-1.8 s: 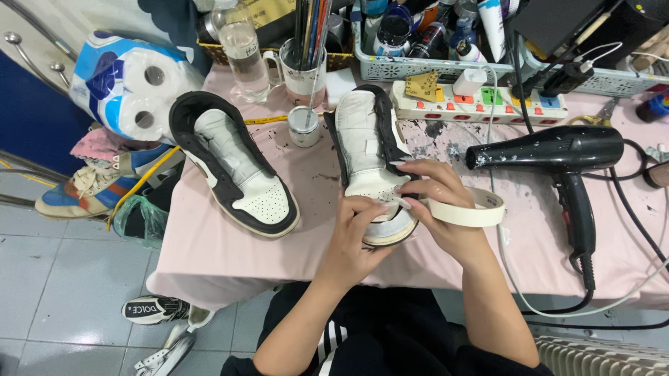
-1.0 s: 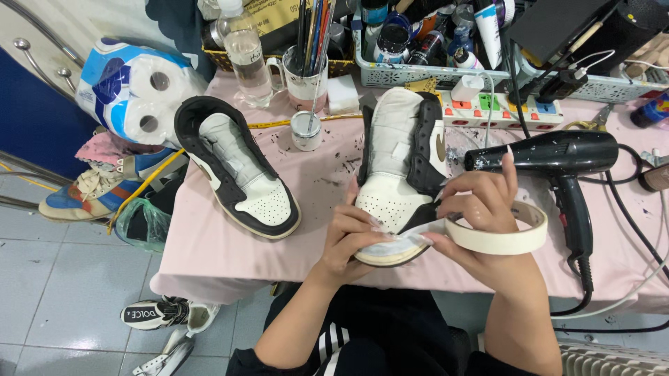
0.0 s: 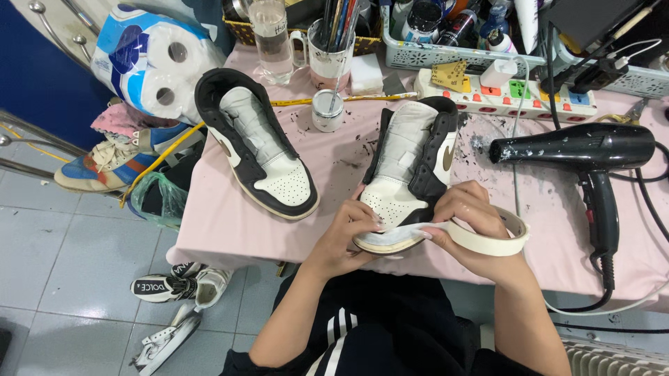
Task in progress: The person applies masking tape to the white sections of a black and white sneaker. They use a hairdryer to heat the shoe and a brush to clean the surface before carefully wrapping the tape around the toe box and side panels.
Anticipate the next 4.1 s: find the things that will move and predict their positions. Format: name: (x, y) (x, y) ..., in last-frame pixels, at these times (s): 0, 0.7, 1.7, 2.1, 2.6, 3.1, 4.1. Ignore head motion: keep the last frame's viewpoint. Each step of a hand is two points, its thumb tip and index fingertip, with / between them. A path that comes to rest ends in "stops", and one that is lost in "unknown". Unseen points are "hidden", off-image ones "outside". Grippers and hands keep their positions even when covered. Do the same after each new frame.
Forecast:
black and white sneaker with brown swoosh: (406, 175) (403, 171) (388, 168) (387, 160) (383, 154) stops
roll of masking tape: (488, 231) (492, 210) (450, 190) (442, 188) (446, 169) (444, 173) (454, 140)
left hand: (384, 256)/(379, 227) (379, 251)/(379, 241) (353, 257)/(354, 212) (384, 226)/(362, 190) (382, 222)/(360, 189) (381, 223)/(361, 192) (375, 228)/(378, 194)
right hand: (420, 236)/(436, 226) (438, 206)/(449, 194) (394, 205)/(412, 193) (390, 207)/(406, 194) (389, 193)/(407, 178) (387, 191)/(402, 176) (398, 173)/(418, 153)

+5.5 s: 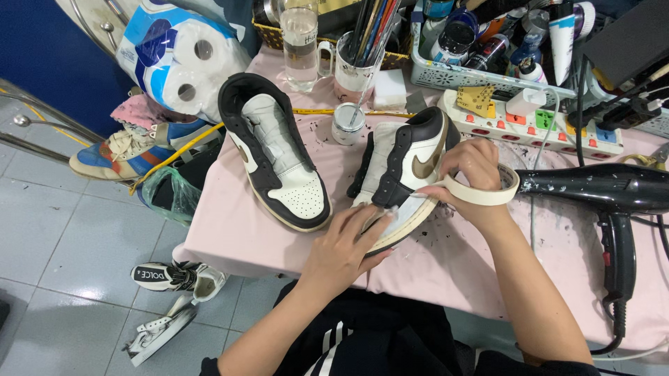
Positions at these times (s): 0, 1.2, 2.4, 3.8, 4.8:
roll of masking tape: (481, 185) (512, 183) (510, 182) (483, 176) (486, 167)
left hand: (390, 252)/(386, 213) (386, 257)/(390, 215) (388, 256)/(397, 222) (388, 256)/(384, 225) (396, 230)/(416, 187)
right hand: (417, 195)/(444, 176) (433, 196)/(458, 178) (436, 199)/(458, 180) (421, 188)/(444, 146) (439, 184)/(448, 177)

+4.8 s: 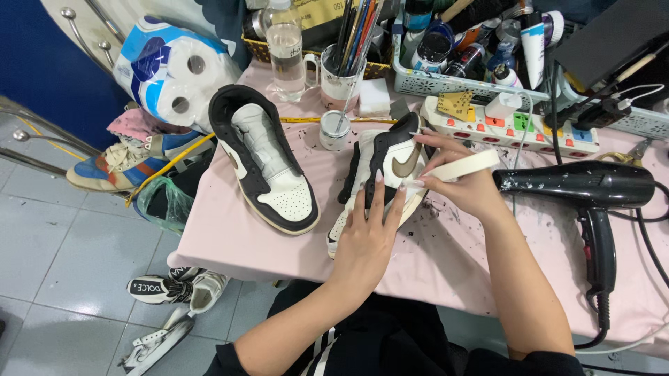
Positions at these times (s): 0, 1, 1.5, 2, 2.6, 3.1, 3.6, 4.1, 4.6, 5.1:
black and white sneaker with brown swoosh: (387, 178) (414, 191) (423, 197) (428, 197) (428, 196) (430, 196) (426, 197) stops
roll of masking tape: (463, 166) (513, 201) (523, 210) (539, 202) (539, 205) (551, 203) (541, 204) stops
left hand: (381, 228)/(397, 187) (387, 228)/(423, 211) (391, 235)/(418, 214) (393, 233)/(420, 211) (394, 230)/(429, 213) (393, 232)/(426, 213) (395, 237)/(418, 206) (395, 236)/(394, 223) (396, 239)/(408, 218) (416, 240)/(414, 191)
right hand: (420, 183)/(429, 176) (459, 192)/(468, 198) (465, 214)/(483, 209) (487, 202)/(499, 194) (477, 198)/(497, 199) (486, 200)/(506, 199) (479, 201)/(498, 199) (476, 199)/(497, 194) stops

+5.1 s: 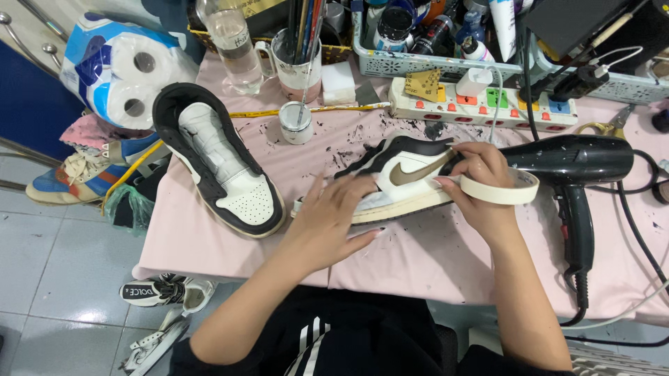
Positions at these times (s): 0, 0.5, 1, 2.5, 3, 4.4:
roll of masking tape: (500, 187) (496, 191) (498, 191) (494, 200) (503, 203) (503, 200)
left hand: (375, 236)/(367, 185) (404, 190)/(380, 140) (409, 199)/(384, 142) (383, 207)/(389, 141) (397, 192)/(396, 146) (398, 203)/(392, 143)

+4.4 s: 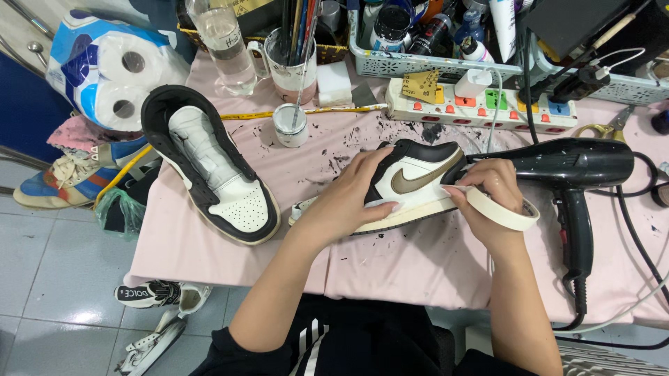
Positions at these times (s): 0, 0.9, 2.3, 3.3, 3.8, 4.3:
roll of masking tape: (503, 208) (492, 213) (498, 217) (513, 228) (507, 222) (501, 211)
left hand: (396, 211)/(389, 149) (399, 207)/(390, 145) (404, 223)/(405, 160) (404, 222)/(404, 168) (404, 222)/(404, 168) (402, 218)/(404, 159)
right hand: (444, 189)/(466, 184) (442, 184)/(461, 183) (444, 191)/(465, 190) (448, 199)/(480, 198) (449, 191)/(475, 192) (445, 188)/(466, 185)

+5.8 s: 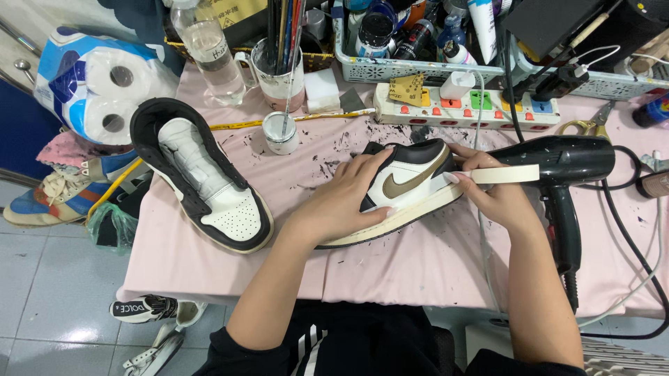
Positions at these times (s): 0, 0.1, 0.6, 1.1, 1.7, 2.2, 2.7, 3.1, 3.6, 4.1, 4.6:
black and white sneaker with brown swoosh: (383, 194) (382, 193) (378, 191) (380, 188) (380, 188) (377, 189) (375, 186) (373, 184) (375, 183) (375, 190) (396, 234)
roll of masking tape: (504, 174) (501, 174) (506, 171) (504, 175) (521, 174) (507, 183) (503, 187) (502, 188) (500, 185) (505, 180) (576, 227)
left hand: (389, 216)/(388, 148) (389, 213)/(386, 147) (407, 197)/(383, 140) (408, 197)/(383, 137) (408, 196)/(382, 139) (406, 199)/(382, 139) (415, 192)/(388, 130) (416, 189)/(392, 132) (417, 187)/(411, 137) (433, 202)/(419, 167) (439, 254)/(421, 215)
right hand: (455, 178)/(465, 180) (456, 177)/(464, 182) (461, 170)/(468, 172) (456, 171)/(464, 170) (458, 174)/(476, 172) (448, 176)/(467, 173) (444, 174)/(464, 175) (444, 172)/(466, 174) (444, 172)/(466, 168) (459, 182)/(468, 182) (491, 230)/(509, 225)

